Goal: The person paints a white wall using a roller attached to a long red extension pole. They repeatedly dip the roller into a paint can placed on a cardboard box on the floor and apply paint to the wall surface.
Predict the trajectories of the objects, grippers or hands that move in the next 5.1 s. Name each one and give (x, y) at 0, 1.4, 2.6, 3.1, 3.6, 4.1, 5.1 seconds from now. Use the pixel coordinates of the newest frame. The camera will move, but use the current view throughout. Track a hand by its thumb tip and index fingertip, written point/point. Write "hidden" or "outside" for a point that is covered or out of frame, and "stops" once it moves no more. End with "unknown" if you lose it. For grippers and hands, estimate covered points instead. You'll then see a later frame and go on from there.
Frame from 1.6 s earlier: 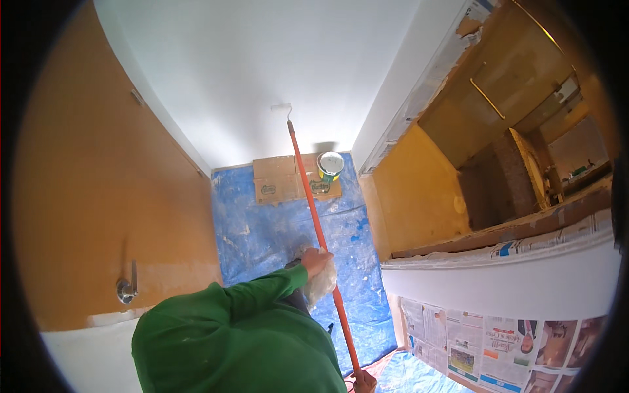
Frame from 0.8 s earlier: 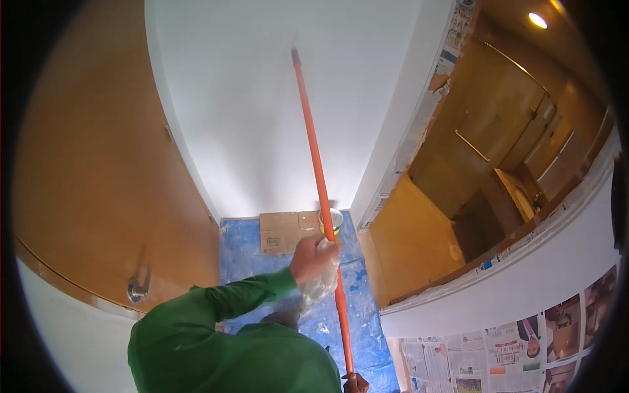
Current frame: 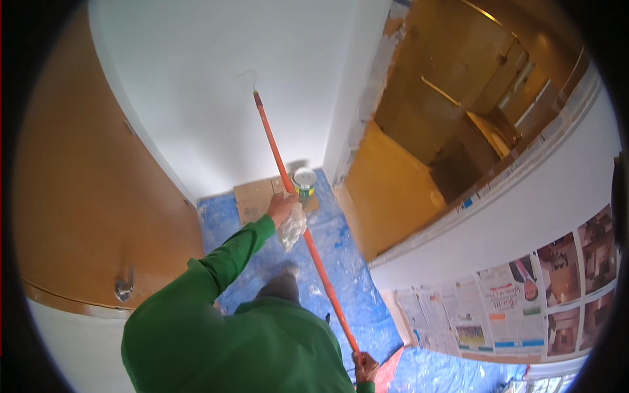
paint roller on red extension pole: (305, 228) (347, 222) (343, 265) (347, 262) (345, 275) (349, 278) (335, 251)
white rag: (292, 227) (316, 230) (297, 195) (297, 186) (292, 205) (291, 203) (278, 205)
open paint can: (305, 182) (305, 182) (303, 179) (304, 166) (302, 181) (302, 178) (283, 186)
left hand: (300, 195)/(301, 201) (326, 211)/(321, 218) (298, 184)/(295, 185) (301, 172)/(298, 175) (297, 187)/(294, 190) (297, 185)/(293, 189) (277, 197)/(278, 196)
right hand: (356, 354)/(359, 355) (373, 264)/(380, 271) (337, 306)/(335, 317) (328, 318)/(324, 328) (317, 334)/(311, 344) (328, 342)/(323, 352) (347, 293)/(350, 307)

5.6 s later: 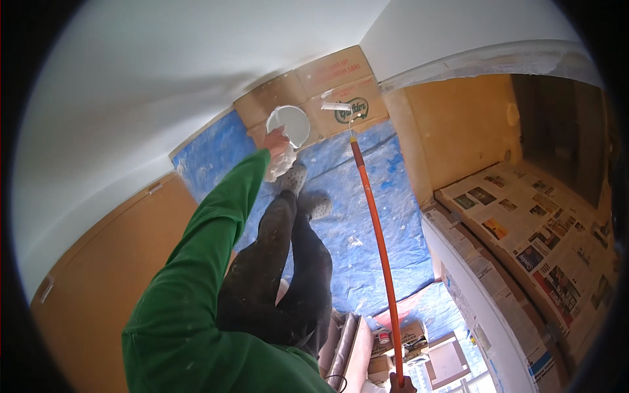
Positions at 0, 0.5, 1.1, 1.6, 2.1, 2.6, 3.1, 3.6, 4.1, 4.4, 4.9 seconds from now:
paint roller on red extension pole: (382, 251) (383, 264) (421, 328) (431, 337) (438, 353) (437, 342) (436, 338) (426, 342) (418, 346) (408, 309) (434, 326)
white rag: (281, 163) (239, 240) (363, 318) (413, 317) (406, 313) (405, 299) (399, 282) (390, 288) (385, 298) (383, 272) (420, 365)
left hand: (280, 138)/(281, 134) (249, 227)/(255, 226) (378, 309)/(385, 295) (427, 305)/(424, 301) (418, 296)/(417, 294) (402, 278)/(406, 279) (395, 259)/(395, 252) (387, 280)/(393, 271) (386, 292)/(389, 284) (389, 270)/(389, 262) (442, 358)/(443, 355)
right hand: (394, 377)/(397, 379) (417, 384)/(423, 386) (433, 356)/(444, 354) (450, 384)/(460, 375) outside outside/(466, 385) outside outside/(451, 392) outside/(443, 390) (449, 383)/(446, 379) (439, 363)/(439, 361)

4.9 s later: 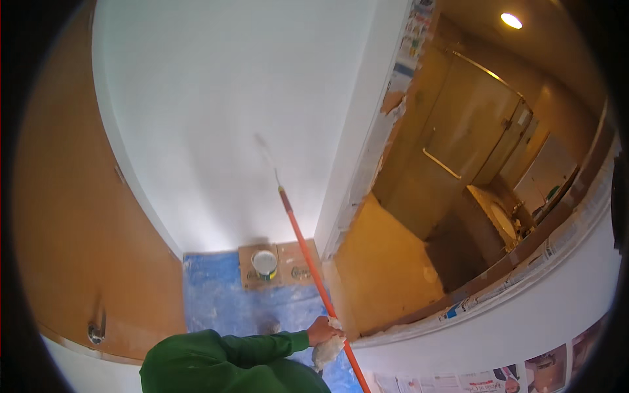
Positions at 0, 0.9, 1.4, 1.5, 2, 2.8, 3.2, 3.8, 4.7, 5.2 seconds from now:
paint roller on red extension pole: (318, 281) (359, 205) (380, 162) (381, 152) (423, 106) (421, 135) (386, 182) (354, 219) (413, 112) (432, 74)
white rag: (327, 351) (343, 218) (359, 158) (355, 162) (243, 307) (236, 316) (317, 285) (239, 316) hidden hidden
left hand: (342, 333)/(343, 333) (367, 194)/(364, 193) (379, 133)/(377, 135) (376, 132)/(371, 135) (248, 288)/(253, 286) (235, 302)/(239, 302) (323, 265)/(327, 260) (254, 299)/(249, 300) (222, 305)/(218, 308) (222, 290)/(218, 291)
right hand: outside (367, 358)/(355, 362) (380, 322)/(367, 326) (382, 311)/(368, 314) (428, 222)/(411, 233) (425, 262)/(410, 272) (396, 335)/(385, 341) (380, 367)/(373, 371) (417, 236)/(402, 250) (440, 174)/(424, 191)

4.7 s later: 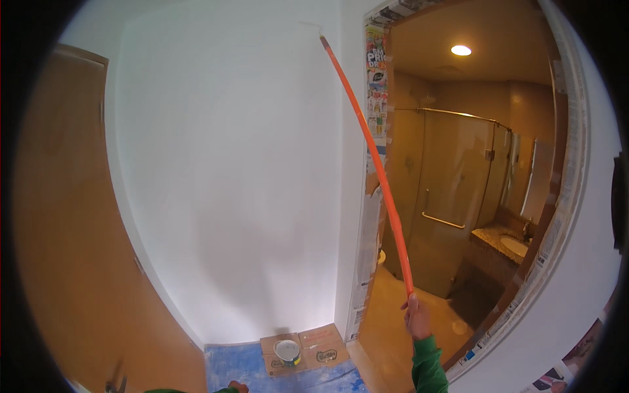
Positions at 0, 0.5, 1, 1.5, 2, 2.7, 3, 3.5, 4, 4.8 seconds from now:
paint roller on red extension pole: (385, 189) (391, 149) (380, 220) (379, 281) (377, 253) (370, 237) (361, 258) (375, 233) (366, 265) (378, 232)
white rag: hidden hidden (295, 362) (382, 342) (391, 315) (356, 261) (357, 309) (359, 255) (367, 323) (368, 274)
left hand: (245, 388)/(241, 391) (244, 375)/(240, 376) (305, 342)/(302, 341) (399, 309)/(395, 308) (394, 294)/(397, 293) (374, 221)/(367, 232) (371, 268)/(363, 274) (377, 214)/(369, 224) (384, 284)/(378, 291) (388, 233)/(375, 239)
right hand: (414, 295)/(404, 312) (420, 235)/(410, 255) (425, 350)/(416, 359) outside outside (403, 365)/(398, 373) (397, 392)/outside (405, 360)/(397, 368) outside (409, 364)/(398, 369)

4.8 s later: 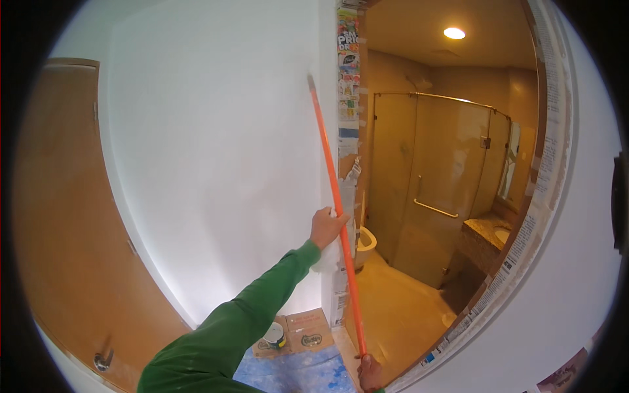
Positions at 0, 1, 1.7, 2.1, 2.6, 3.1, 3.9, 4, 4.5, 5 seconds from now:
paint roller on red extension pole: (340, 216) (359, 179) (329, 247) (319, 225) (316, 176) (317, 177) (316, 279) (316, 281) (307, 224) (296, 167)
white rag: (327, 258) (304, 273) (327, 329) (308, 284) (307, 205) (305, 201) (316, 353) (317, 355) (305, 298) (285, 196)
left hand: (349, 217)/(336, 223) (324, 233)/(318, 241) (351, 290)/(349, 293) (331, 240)/(332, 246) (323, 154)/(315, 166) (321, 148)/(309, 159) (336, 312)/(328, 320) (338, 317)/(328, 326) (324, 250)/(313, 260) (304, 139)/(297, 154)
right hand: (368, 356)/(359, 360) (382, 273)/(373, 286) outside (365, 386)/(354, 392) (344, 301)/(333, 317) (343, 305)/(336, 319) outside outside (343, 375)/(339, 382) (314, 278)/(308, 295)

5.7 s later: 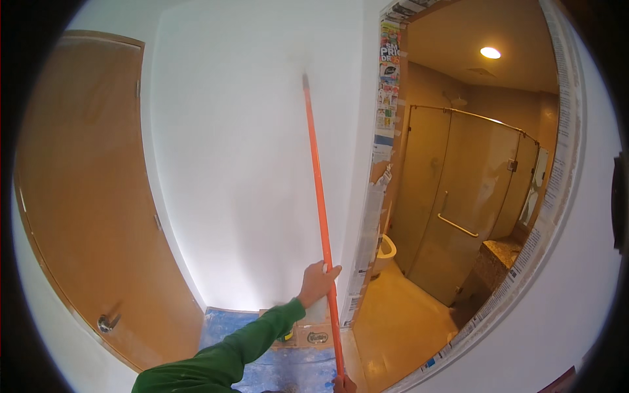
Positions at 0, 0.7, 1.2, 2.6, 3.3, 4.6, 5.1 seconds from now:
paint roller on red extension pole: (323, 226) (303, 189) (295, 181) (304, 262) (315, 278) (329, 159) (336, 244)
white rag: (316, 311) (288, 228) (284, 179) (284, 310) (294, 329) (314, 183) (319, 301)
left hand: (338, 266)/(328, 273) (313, 182)/(304, 192) (308, 132)/(298, 147) (307, 269)/(300, 285) (319, 288)/(310, 303) (338, 136)/(329, 148) (344, 258)/(337, 266)
right hand: (339, 376)/(335, 381) (304, 314)/(302, 320) (299, 295)/(294, 304) outside outside (331, 278)/(334, 289) outside

